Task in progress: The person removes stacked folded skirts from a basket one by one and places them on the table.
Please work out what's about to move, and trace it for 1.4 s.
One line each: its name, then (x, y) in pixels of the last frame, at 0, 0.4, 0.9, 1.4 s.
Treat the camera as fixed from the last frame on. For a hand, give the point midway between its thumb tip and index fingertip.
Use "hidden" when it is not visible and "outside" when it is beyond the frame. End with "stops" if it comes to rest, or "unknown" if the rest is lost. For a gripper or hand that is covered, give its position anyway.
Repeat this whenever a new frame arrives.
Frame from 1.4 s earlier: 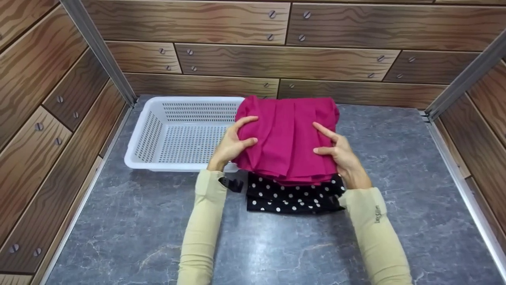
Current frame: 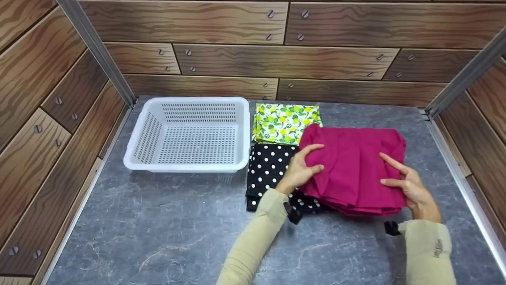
folded magenta pleated skirt: (353, 169) (368, 175) (385, 180) (381, 184)
left hand: (329, 160) (345, 166) (361, 172) (361, 182)
right hand: (382, 170) (397, 177) (413, 178) (409, 179)

